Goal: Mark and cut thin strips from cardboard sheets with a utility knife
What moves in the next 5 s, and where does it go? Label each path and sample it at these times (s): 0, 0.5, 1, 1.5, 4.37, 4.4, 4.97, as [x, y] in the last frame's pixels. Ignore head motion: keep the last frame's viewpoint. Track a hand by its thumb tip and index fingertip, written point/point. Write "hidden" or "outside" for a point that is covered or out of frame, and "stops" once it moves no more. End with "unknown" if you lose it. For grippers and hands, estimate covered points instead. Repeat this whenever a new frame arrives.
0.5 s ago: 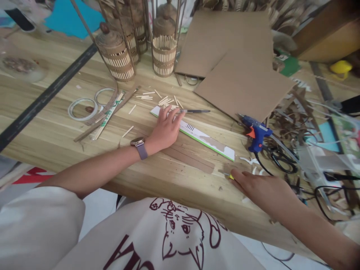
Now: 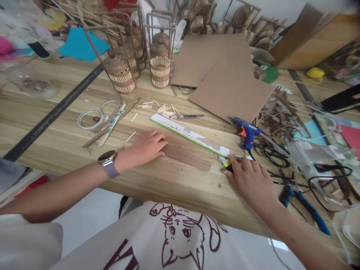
black and yellow utility knife: [239, 170] [246, 176] [246, 176] [243, 174] hidden hidden [171, 166]
brown cardboard strip: [175, 154] [172, 163] [174, 165] [176, 165] [169, 166] [168, 166] [165, 168]
left hand: [164, 152]/[165, 145] [166, 163]/[162, 166] [168, 159]/[169, 158] [169, 167]/[169, 164] [151, 167]/[153, 163] [150, 167]/[152, 163] [148, 165]/[150, 166]
right hand: [225, 167]/[229, 156] [194, 178]/[195, 176] [204, 169]/[197, 167] [245, 180]/[244, 169] unknown

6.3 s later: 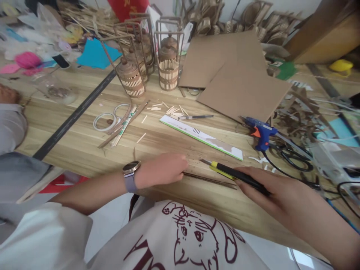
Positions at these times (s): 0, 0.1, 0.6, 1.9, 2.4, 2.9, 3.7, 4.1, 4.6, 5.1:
black and yellow utility knife: [239, 176] [249, 178] [244, 179] [227, 173] [232, 177] [261, 185] [244, 177] [244, 175] [245, 176] [250, 173]
brown cardboard strip: [191, 175] [189, 178] [161, 145] [173, 155] [174, 155] [177, 157] [178, 156] [181, 157] [189, 164] [190, 164]
thin brown cardboard strip: hidden hidden hidden hidden [175, 152] [179, 153] [168, 128] [171, 133] [171, 133] [173, 137]
left hand: [179, 172]/[177, 175] [176, 170]/[174, 175] [171, 151]/[169, 152] [181, 166]/[185, 162] [181, 166]/[186, 162] [182, 162]/[186, 159] [174, 126]/[175, 120] [173, 152]/[172, 154] [182, 163]/[180, 166] [163, 132]/[167, 133]
right hand: [240, 181]/[227, 173] [247, 183]/[233, 172] [234, 176]/[225, 173] [228, 180]/[226, 178] [234, 183]/[237, 186] [257, 192]/[254, 184] [240, 186]/[240, 172] [238, 182]/[239, 168] [241, 186]/[241, 171] [240, 168]/[238, 158]

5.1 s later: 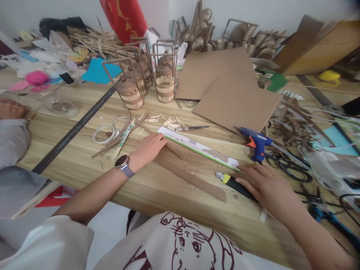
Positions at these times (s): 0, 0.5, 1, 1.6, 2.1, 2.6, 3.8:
white and green cardboard strip with brown back: [197, 147] [194, 143] [201, 149] [191, 180] [192, 167] [193, 172] [193, 180]
brown cardboard strip: [187, 176] [187, 176] [193, 179] [191, 183] hidden hidden [194, 171]
thin brown cardboard strip: [170, 148] [172, 130] [167, 117] stops
left hand: [160, 143]/[164, 144] [166, 135]/[169, 127] [178, 172]/[174, 168] [165, 174]/[170, 169] [169, 169]/[169, 156] [165, 162]/[173, 155] [160, 179]/[167, 172]
right hand: [236, 179]/[235, 168] [221, 156]/[216, 150] [241, 174]/[236, 167] [220, 197]/[219, 184] [224, 185]/[217, 170] [220, 186]/[217, 168] [225, 204]/[223, 184]

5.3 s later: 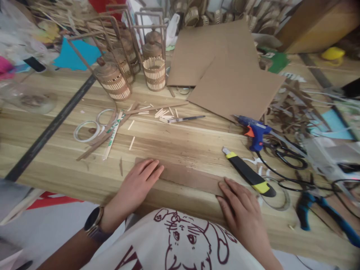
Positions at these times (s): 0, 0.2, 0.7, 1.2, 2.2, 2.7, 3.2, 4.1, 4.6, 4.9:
pen: [187, 119] [187, 119] [187, 119] [187, 119] [187, 119] [188, 114] [216, 176] [216, 193] [219, 195] [242, 205]
left hand: [154, 175]/[162, 167] [154, 176]/[162, 167] [162, 185]/[172, 173] [174, 190]/[179, 176] [173, 186]/[176, 175] [178, 190]/[178, 174] [169, 181]/[173, 174] [166, 179]/[173, 173] [166, 181]/[173, 173] [163, 181]/[172, 174]
right hand: [221, 199]/[219, 183] [223, 198]/[222, 184] [223, 203]/[223, 185] [223, 202]/[222, 185] [224, 135]/[219, 134] [198, 117]/[197, 119] [200, 167]/[199, 164] [205, 189]/[202, 184] [207, 190]/[204, 184] [224, 196]/[224, 189]

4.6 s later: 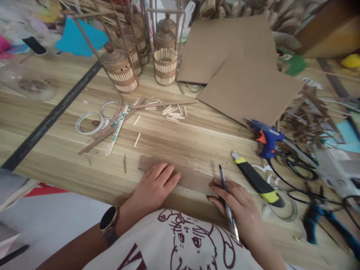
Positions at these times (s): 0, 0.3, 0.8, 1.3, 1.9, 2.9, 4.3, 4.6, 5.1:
pen: [228, 203] [252, 216] [255, 217] [238, 197] [180, 154] [191, 156] [236, 210] stops
white and green cardboard strip with brown back: [192, 181] [195, 183] [196, 183] [194, 182] [199, 186] [195, 184] stops
right hand: [213, 196]/[211, 189] [230, 203]/[232, 196] [234, 203]/[233, 195] [211, 178]/[203, 171] [165, 155]/[163, 156] [177, 158]/[175, 162] [227, 201]/[219, 191] stops

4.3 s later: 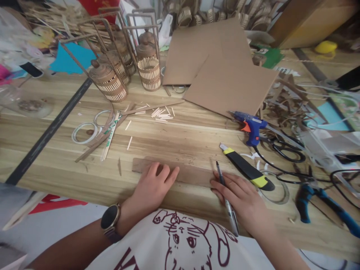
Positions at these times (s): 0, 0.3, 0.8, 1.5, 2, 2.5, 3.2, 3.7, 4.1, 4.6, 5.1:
pen: [227, 197] [226, 199] [226, 199] [227, 198] [226, 195] [237, 196] [211, 159] [199, 161] [211, 165] [255, 175] [278, 182]
right hand: [219, 190]/[211, 183] [221, 191]/[211, 185] [221, 192]/[211, 185] [219, 191]/[211, 183] [217, 190]/[210, 183] [223, 186]/[216, 176] [189, 160]/[187, 161] [182, 162]/[179, 166] [192, 165]/[190, 170] [230, 173]/[233, 190] [247, 178]/[253, 200]

